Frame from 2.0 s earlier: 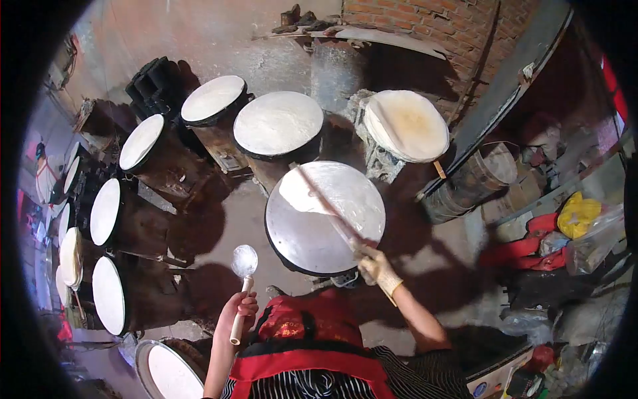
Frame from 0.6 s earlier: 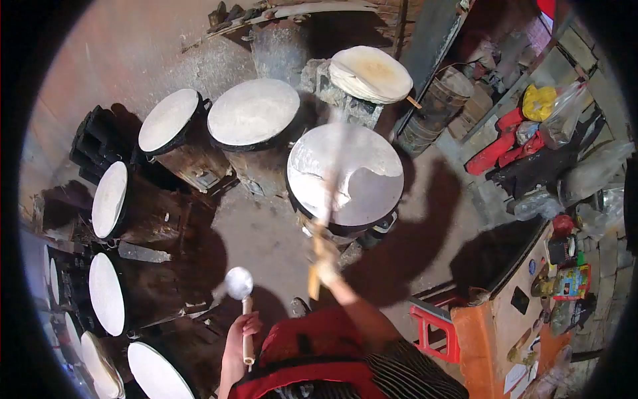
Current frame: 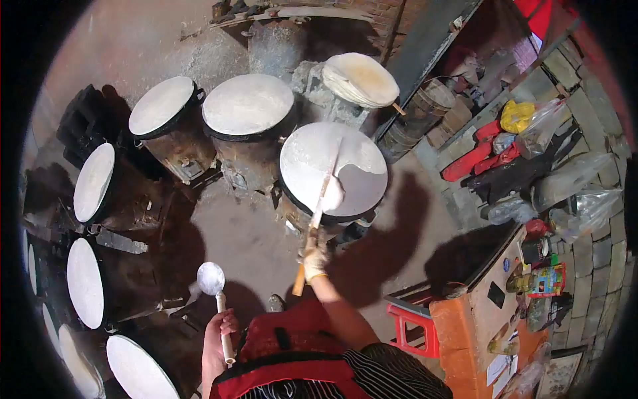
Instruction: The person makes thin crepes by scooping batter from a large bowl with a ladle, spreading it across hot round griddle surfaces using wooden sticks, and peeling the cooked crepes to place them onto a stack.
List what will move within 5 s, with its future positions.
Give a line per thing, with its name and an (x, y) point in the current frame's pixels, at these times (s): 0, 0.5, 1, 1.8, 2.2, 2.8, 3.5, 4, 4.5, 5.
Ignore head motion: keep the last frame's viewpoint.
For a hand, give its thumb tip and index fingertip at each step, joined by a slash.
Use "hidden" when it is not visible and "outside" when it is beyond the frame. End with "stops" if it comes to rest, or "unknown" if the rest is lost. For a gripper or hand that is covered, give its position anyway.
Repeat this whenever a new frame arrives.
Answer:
metal ladle with white handle: (220, 307) (266, 291) (324, 267) (326, 251) (330, 249) (339, 212) (289, 264) (254, 275) (140, 240) (87, 263)
long flat wooden spreading stick: (318, 217) (345, 216) (382, 204) (369, 199) (387, 197) (350, 208) (351, 207) (375, 206) (226, 196) (107, 188)
left hand: (224, 309)/(226, 308) (269, 292)/(270, 294) (328, 273)/(331, 272) (328, 257)/(331, 258) (331, 260)/(335, 261) (340, 209)/(338, 212) (293, 262)/(292, 266) (252, 276)/(258, 274) (144, 240)/(145, 244) (88, 259)/(89, 262)
right hand: (313, 230)/(311, 232) (350, 239)/(346, 239) (396, 228)/(388, 232) (374, 222)/(374, 214) (384, 207)/(384, 200) (356, 250)/(354, 244) (377, 241)/(375, 232) (355, 216)/(354, 220) (342, 213)/(344, 213) (124, 189)/(119, 184)

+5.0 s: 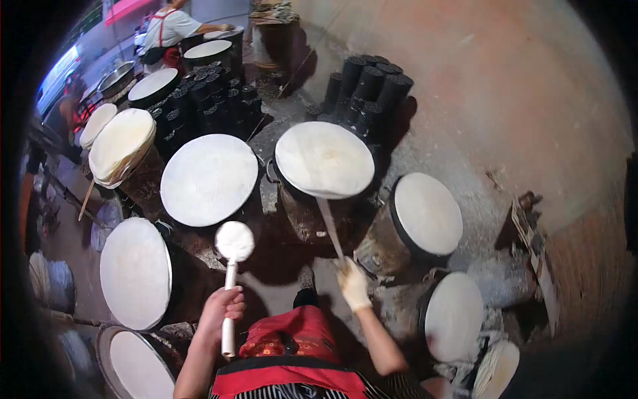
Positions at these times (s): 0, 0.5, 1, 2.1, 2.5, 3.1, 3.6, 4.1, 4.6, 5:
metal ladle with white handle: (230, 283) (220, 203) (237, 166) (90, 258) (81, 253) (123, 193) (346, 108) (362, 136) (350, 134) (324, 152)
long flat wooden spreading stick: (333, 234) (286, 176) (362, 45) (127, 57) (145, 115) (215, 101) (366, 119) (387, 172) (376, 160) (365, 165)
thin round cooked crepe: (324, 160) (324, 149) (345, 108) (106, 108) (120, 139) stops
left hand: (237, 285)/(235, 290) (219, 207)/(226, 205) (232, 168)/(239, 165) (93, 256)/(94, 258) (82, 253)/(84, 251) (129, 193)/(128, 197) (341, 117)/(335, 114) (365, 144)/(363, 143) (353, 136)/(348, 134) (326, 144)/(328, 151)
right hand: (342, 270)/(345, 257) (323, 171)/(321, 163) (362, 91)/(365, 92) (115, 66)/(117, 69) (134, 129)/(136, 132) (216, 126)/(216, 123) (409, 161)/(406, 142) (394, 192)/(393, 183) (376, 174)/(378, 167) (362, 174)/(364, 170)

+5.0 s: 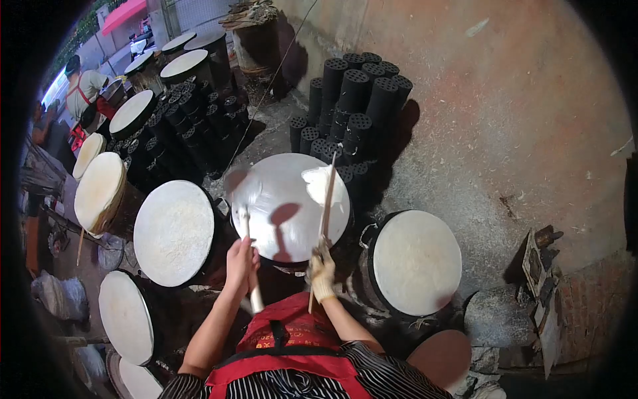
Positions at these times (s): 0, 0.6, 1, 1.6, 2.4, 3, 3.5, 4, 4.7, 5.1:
metal ladle with white handle: (246, 244) (197, 286) (211, 291) (254, 296) (260, 326) (221, 312) (174, 349) (176, 354) (223, 344) (260, 329)
long flat wooden spreading stick: (323, 229) (298, 228) (327, 222) (313, 203) (314, 189) (310, 270) (217, 229) (261, 291) (286, 288) (317, 280)
left hand: (249, 234)/(254, 241) (209, 291)/(207, 298) (225, 297)/(224, 300) (256, 291)/(254, 297) (261, 322)/(264, 323) (224, 312)/(227, 314) (178, 352)/(181, 352) (180, 355)/(183, 355) (229, 348)/(230, 347) (266, 331)/(267, 331)
right hand: (317, 244)/(323, 235) (295, 244)/(299, 233) (323, 239)/(321, 232) (326, 216)/(322, 210) (334, 205)/(325, 201) (351, 300)/(342, 289) (211, 240)/(210, 239) (259, 307)/(254, 307) (302, 304)/(296, 303) (336, 300)/(330, 295)

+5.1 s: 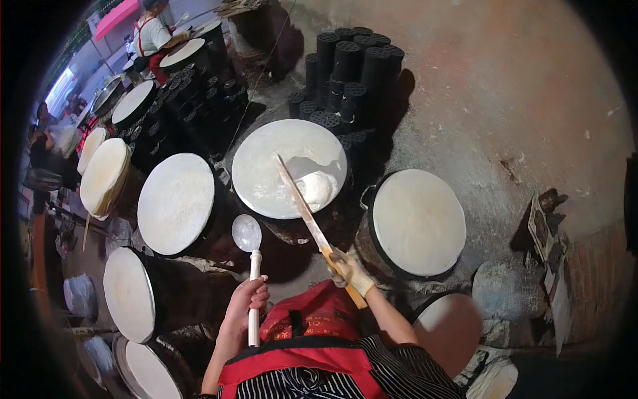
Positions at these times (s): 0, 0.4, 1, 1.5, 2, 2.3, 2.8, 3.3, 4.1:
metal ladle with white handle: (254, 274) (262, 268) (260, 268) (257, 273) (259, 265) (256, 222) (241, 227) (197, 336) outside
long flat wooden spreading stick: (316, 231) (345, 171) (315, 194) (345, 189) (318, 203) (347, 219) (334, 211) (261, 239) (120, 354)
left hand: (261, 276)/(262, 277) (270, 271)/(271, 272) (268, 275)/(267, 269) (267, 278)/(267, 274) (265, 266)/(266, 268) (266, 224)/(264, 228) (241, 226)/(249, 229) (197, 334)/(201, 334) outside
right hand: (335, 251)/(330, 248) (345, 179)/(343, 174) (327, 208)/(326, 198) (339, 207)/(339, 198) (335, 224)/(331, 212) (351, 244)/(349, 232) (336, 233)/(335, 218) (292, 261)/(290, 248) (121, 339)/(119, 333)

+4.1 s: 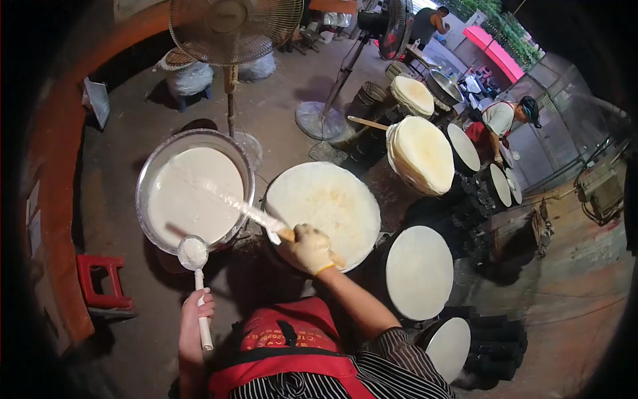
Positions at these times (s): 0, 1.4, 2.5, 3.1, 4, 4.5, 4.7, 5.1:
metal ladle with white handle: (199, 287) (243, 219) (177, 195) (103, 102) (334, 211) (361, 215) (374, 189) (281, 217)
long flat wooden spreading stick: (261, 217) (459, 190) (195, 221) (165, 142) (367, 249) (356, 269) (357, 278) (343, 248)
thin round cooked crepe: (323, 215) (423, 152) stops
left hand: (203, 286)/(206, 287) (232, 214)/(246, 216) (184, 187)/(182, 187) (104, 104)/(104, 113) (314, 224)/(315, 208) (356, 226)/(352, 217) (374, 202)/(369, 198) (285, 230)/(277, 233)
right hand: (293, 234)/(300, 229) (447, 193)/(442, 193) (206, 265)/(205, 237) (186, 226)/(178, 193) (358, 287)/(365, 273) (344, 294)/(354, 284) (340, 306)/(350, 296) (339, 263)/(344, 254)

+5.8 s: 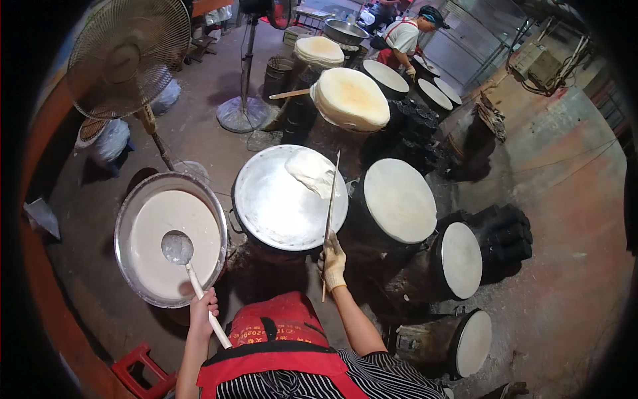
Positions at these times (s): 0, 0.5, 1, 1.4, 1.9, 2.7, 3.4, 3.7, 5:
metal ladle with white handle: (195, 284) (231, 287) (261, 306) (271, 315) (265, 309) (174, 347) (188, 344) (200, 343) (292, 306)
long flat wooden spreading stick: (329, 224) (330, 218) (324, 205) (317, 208) (330, 219) (231, 197) (271, 251) (283, 257) (324, 234)
left hand: (212, 286)/(210, 290) (249, 287)/(249, 285) (278, 303)/(277, 300) (285, 310)/(281, 305) (279, 305)/(275, 299) (193, 353)/(192, 344) (203, 353)/(201, 342) (217, 350)/(214, 339) (301, 309)/(300, 310)
right hand: (324, 237)/(326, 229) (336, 224)/(334, 214) (349, 215)/(340, 207) (352, 212)/(341, 209) (363, 229)/(355, 224) (225, 206)/(220, 211) (275, 250)/(260, 256) (286, 273)/(283, 270) (341, 245)/(340, 233)

